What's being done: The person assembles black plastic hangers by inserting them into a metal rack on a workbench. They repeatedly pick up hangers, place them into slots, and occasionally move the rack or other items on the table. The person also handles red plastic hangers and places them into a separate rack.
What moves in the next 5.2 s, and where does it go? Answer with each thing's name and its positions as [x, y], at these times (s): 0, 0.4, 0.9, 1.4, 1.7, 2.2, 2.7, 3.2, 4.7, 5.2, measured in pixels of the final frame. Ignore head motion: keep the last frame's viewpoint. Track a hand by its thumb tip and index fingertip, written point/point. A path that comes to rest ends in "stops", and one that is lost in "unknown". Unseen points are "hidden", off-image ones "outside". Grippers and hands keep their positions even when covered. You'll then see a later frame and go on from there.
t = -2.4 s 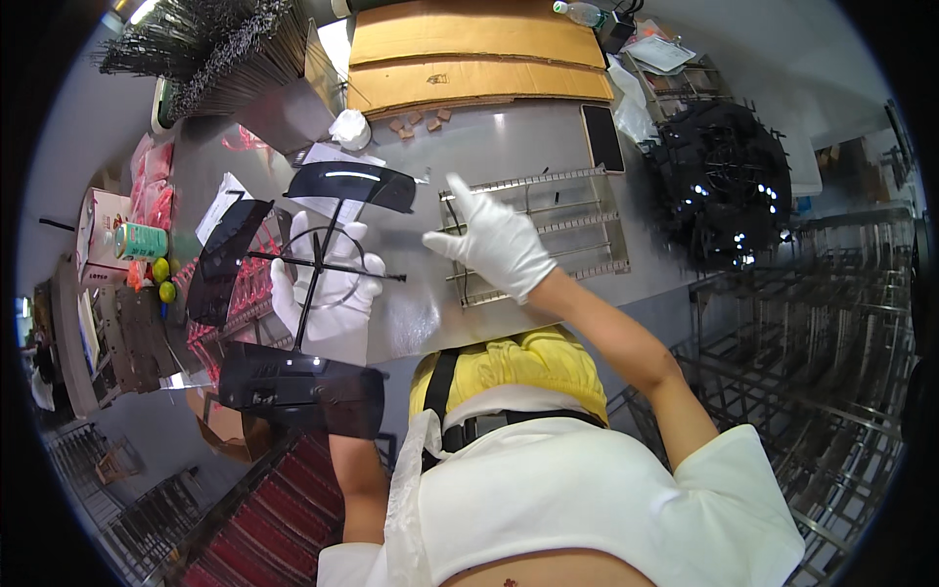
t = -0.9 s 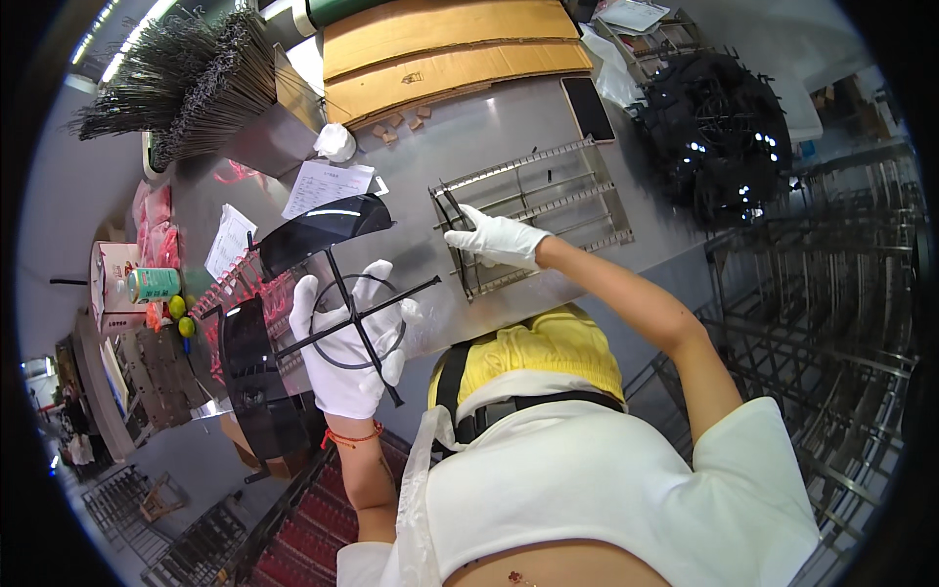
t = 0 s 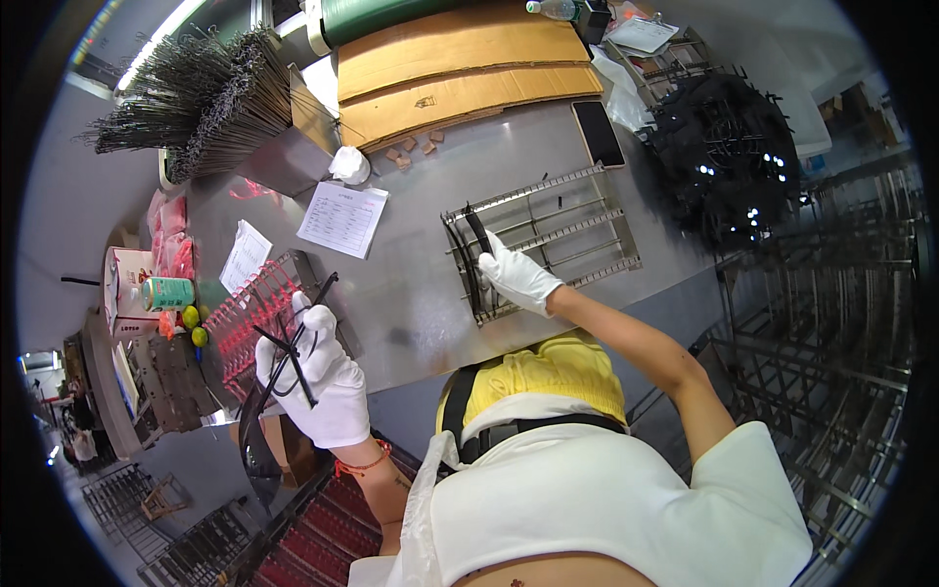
black cross-and-ring plastic runner: [291, 348] [241, 355] [319, 314] [366, 292] [647, 105] hidden hidden hidden hidden hidden
black cross-and-ring plastic runner: hidden hidden hidden hidden outside outside outside [438, 24] [408, 326] [390, 333]
curved black plastic panel: [481, 239] [481, 268] [481, 268] hidden hidden hidden hidden hidden hidden hidden
curved black plastic panel: [258, 440] [378, 328] [490, 233] hidden hidden hidden hidden hidden hidden hidden
curved black plastic panel: hidden hidden hidden outside outside outside outside [488, 14] [488, 257] [488, 257]
curved black plastic panel: hidden hidden hidden hidden outside outside outside outside [435, 272] [505, 254]
curved black plastic panel: hidden hidden hidden hidden outside outside outside [327, 58] [309, 292] [333, 258]
curved black plastic panel: hidden hidden hidden outside outside outside outside [475, 92] [330, 389] [288, 400]
left hand: [260, 347]/[297, 296] [253, 325]/[231, 314] [357, 304]/[262, 307] [357, 288]/[323, 259] [501, 255]/[447, 185] [458, 247]/[420, 223] [419, 286]/[398, 289] [435, 146]/[397, 133] [354, 290]/[397, 275] [328, 309]/[393, 271]
right hand: [484, 257]/[479, 230] [455, 258]/[479, 215] [493, 259]/[487, 239] [459, 243]/[452, 234] [667, 118]/[654, 125] outside outside [487, 65]/[483, 55] [485, 247]/[475, 221] [493, 260]/[511, 231]

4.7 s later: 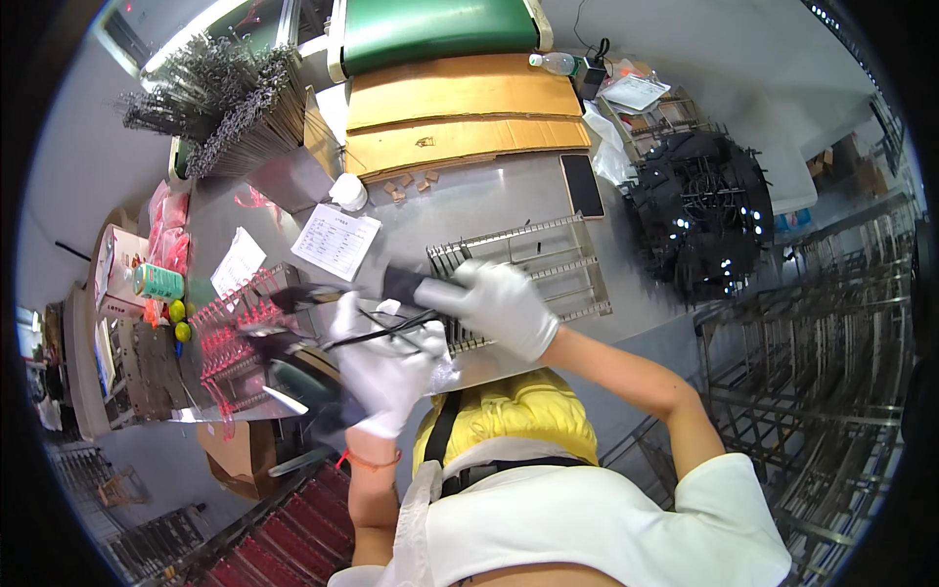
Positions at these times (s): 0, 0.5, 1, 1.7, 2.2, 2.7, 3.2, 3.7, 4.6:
black cross-and-ring plastic runner: [389, 332] [374, 332] [448, 323] [287, 333] [435, 299] [367, 273] [811, 97] hidden hidden
black cross-and-ring plastic runner: hidden hidden hidden hidden hidden hidden hidden [709, 205] [368, 277]
curved black plastic panel: [418, 289] [482, 286] hidden hidden hidden hidden hidden hidden hidden
curved black plastic panel: [301, 298] [327, 271] [432, 279] [486, 291] hidden hidden hidden hidden hidden
curved black plastic panel: [308, 389] [267, 393] [327, 365] [354, 408] [495, 255] [495, 282] hidden hidden hidden
curved black plastic panel: hidden hidden hidden hidden hidden hidden hidden [749, 227] [499, 271]
left hand: [343, 302]/[383, 293] [317, 314]/[380, 288] [409, 330]/[449, 329] [249, 370]/[253, 313] [400, 343]/[349, 300] [255, 342]/[214, 306] [652, 253]/[643, 183] [529, 264]/[524, 235] [340, 285]/[339, 238]
right hand: [466, 279]/[459, 255] [473, 295]/[492, 271] [475, 303]/[442, 274] [471, 289]/[499, 260] [498, 291]/[483, 259] [483, 293]/[503, 278] [661, 191]/[668, 190] [755, 204]/[771, 180] [504, 303]/[505, 267]

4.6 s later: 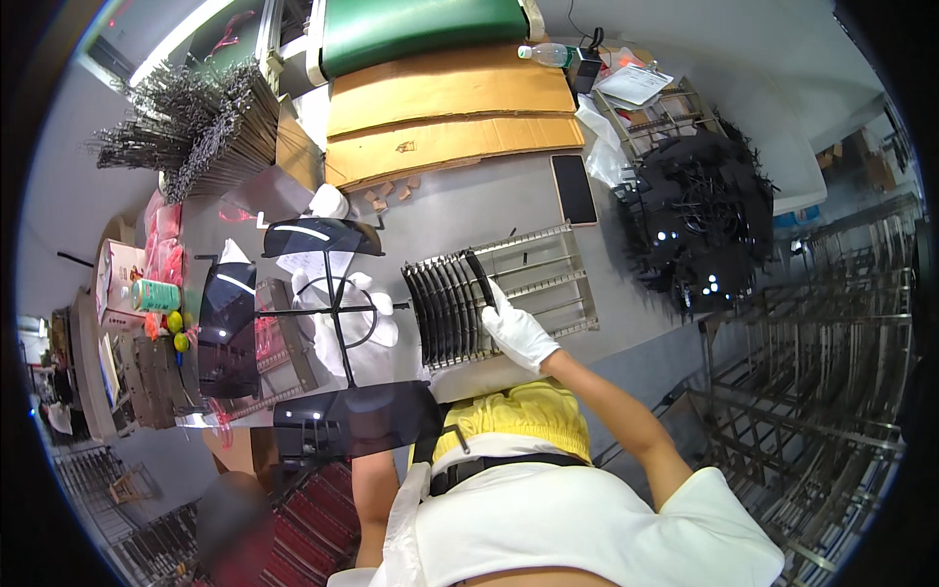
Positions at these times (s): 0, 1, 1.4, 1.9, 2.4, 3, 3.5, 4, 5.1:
black cross-and-ring plastic runner: [335, 310] [338, 350] [371, 363] [276, 349] [294, 358] [344, 365] [154, 417] [804, 121] hidden
curved black plastic panel: [323, 238] [498, 273] [488, 294] hidden hidden hidden hidden hidden hidden
curved black plastic panel: [227, 329] [308, 296] [366, 264] [507, 257] [493, 288] hidden hidden hidden hidden
curved black plastic panel: [357, 418] [258, 434] [263, 375] [251, 472] [417, 344] [513, 238] [494, 295] hidden hidden
left hand: [307, 320]/[303, 272] [292, 336]/[353, 304] [334, 319]/[413, 323] [244, 350]/[270, 298] [300, 355]/[230, 327] [346, 350]/[330, 308] [151, 336]/[130, 355] [607, 268]/[593, 202] [362, 271]/[370, 234]
right hand: [486, 316]/[488, 278] [500, 298]/[499, 272] [476, 315]/[495, 264] [512, 289]/[513, 262] [491, 304]/[510, 286] [518, 287]/[511, 250] [491, 308]/[509, 287] [695, 202]/[706, 193] [516, 287]/[516, 246]

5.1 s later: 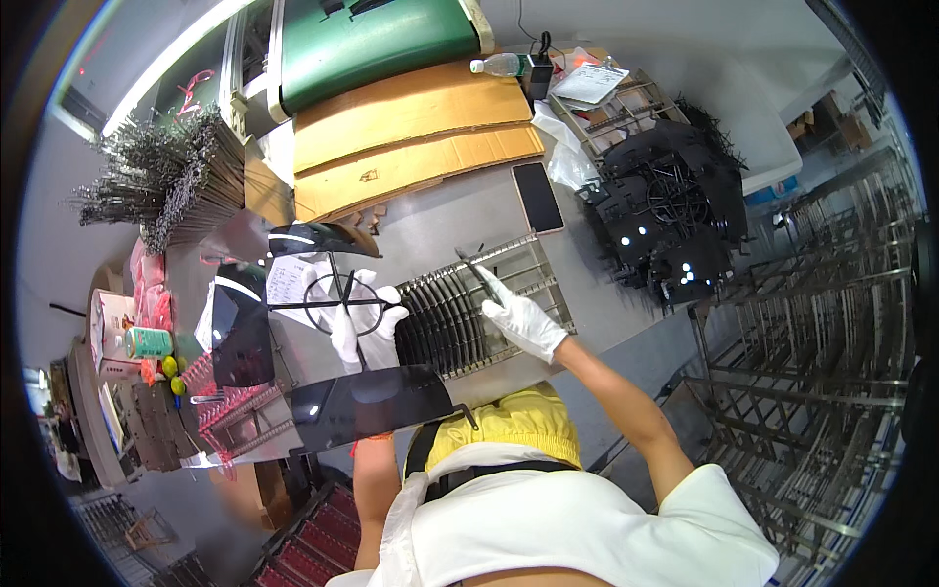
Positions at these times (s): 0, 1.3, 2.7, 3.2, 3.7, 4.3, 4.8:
black cross-and-ring plastic runner: [342, 304] [346, 355] [425, 323] [164, 368] [752, 95] hidden hidden
black cross-and-ring plastic runner: hidden hidden hidden hidden hidden [668, 197] [511, 215]
curved black plastic panel: [480, 279] [478, 311] hidden hidden hidden hidden hidden
curved black plastic panel: [323, 241] [489, 292] hidden hidden hidden hidden hidden
curved black plastic panel: [241, 323] [301, 295] hidden hidden hidden hidden hidden
curved black plastic panel: [370, 405] [267, 429] [428, 300] [500, 275] hidden hidden hidden
curved black plastic panel: hidden hidden hidden hidden hidden [719, 204] [592, 188]
left hand: [332, 304]/[337, 267] [301, 339]/[367, 312] [422, 332]/[405, 306] [146, 368]/[141, 330] [574, 345]/[582, 301] [517, 341]/[519, 318] [485, 258]/[458, 213]
right hand: [486, 301]/[482, 261] [497, 328]/[503, 319] [461, 316]/[440, 283] [513, 317]/[520, 313] [673, 200]/[686, 190] [729, 184]/[731, 154] [591, 196]/[588, 160]

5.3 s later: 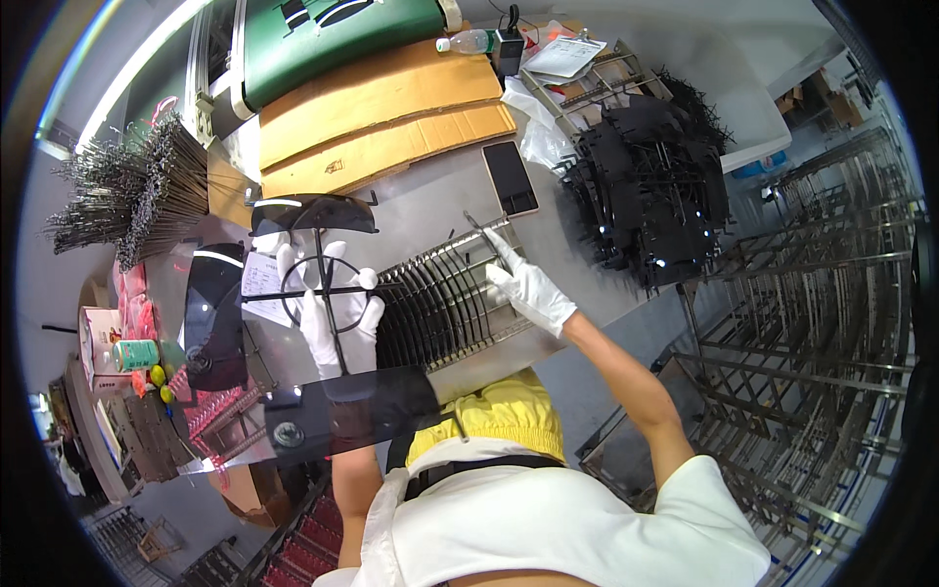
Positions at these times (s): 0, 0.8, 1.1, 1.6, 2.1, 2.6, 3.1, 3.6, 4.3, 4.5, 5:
black cross-and-ring plastic runner: [324, 291] [341, 323] [354, 332] [326, 347] [369, 385] [269, 338] [250, 380] [340, 381] outside [753, 61] hidden
curved black plastic panel: [312, 216] [376, 234] [442, 238] [484, 260] hidden hidden hidden hidden hidden hidden hidden
curved black plastic panel: [214, 316] [246, 289] [327, 273] [304, 256] [427, 268] [490, 261] [487, 272] hidden hidden hidden hidden
curved black plastic panel: [352, 411] [306, 432] [247, 388] [239, 401] [284, 377] [214, 461] [383, 391] [385, 285] [510, 271] hidden hidden
left hand: [301, 287]/[294, 246] [301, 305]/[341, 259] [305, 295]/[375, 280] [266, 317]/[336, 284] [334, 337]/[383, 320] [209, 339]/[250, 288] [244, 379]/[159, 361] [334, 356]/[269, 333] [287, 226]/[288, 168] [558, 254]/[556, 206] [414, 233]/[398, 195]
right hand: [492, 274]/[489, 240] [455, 270]/[467, 223] [476, 263]/[454, 241] [485, 294]/[485, 270] [459, 267]/[445, 247] [507, 292]/[510, 290] [488, 271]/[490, 272] [407, 340]/[390, 266] [503, 286]/[508, 271] [535, 254]/[532, 239] [700, 197]/[720, 182]

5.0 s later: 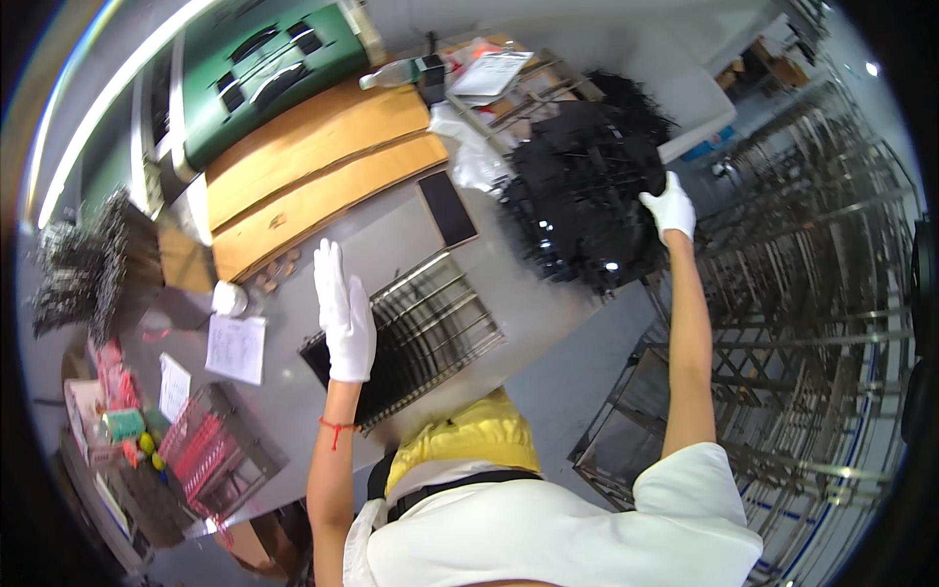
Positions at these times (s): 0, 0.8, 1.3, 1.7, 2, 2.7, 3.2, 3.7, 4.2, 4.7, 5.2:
black cross-and-ring plastic runner: [587, 183] [285, 313] [285, 344] [365, 342] [306, 356] [382, 378] [264, 365] [368, 322] hidden hidden hidden
curved black plastic panel: [646, 176] [437, 254] [458, 302] hidden hidden hidden hidden hidden hidden hidden hidden
curved black plastic panel: hidden [274, 240] [303, 257] [382, 282] [468, 290] hidden hidden hidden hidden hidden hidden
curved black plastic panel: hidden [185, 342] [193, 338] [290, 283] [269, 289] [359, 302] [466, 295] hidden hidden hidden hidden
curved black plastic panel: hidden [312, 428] [286, 457] [262, 402] [223, 432] [271, 409] [212, 463] [380, 281] [473, 275] hidden hidden
left hand: [357, 283]/[336, 248] [260, 300]/[280, 256] [232, 340]/[269, 286] [297, 306]/[367, 298] [253, 330]/[317, 301] [351, 348]/[414, 338] [220, 350]/[261, 303] [369, 341]/[370, 310] [439, 203]/[404, 151] [94, 275]/[70, 276] [109, 269]/[109, 272]
right hand: [645, 195]/[665, 175] [462, 281]/[447, 244] [461, 325]/[470, 300] [428, 283]/[397, 264] [471, 299]/[469, 299] [410, 292]/[364, 288] [467, 304]/[478, 297] [425, 306]/[406, 284] [478, 299]/[481, 268] [406, 288]/[417, 285] [400, 281]/[416, 277]

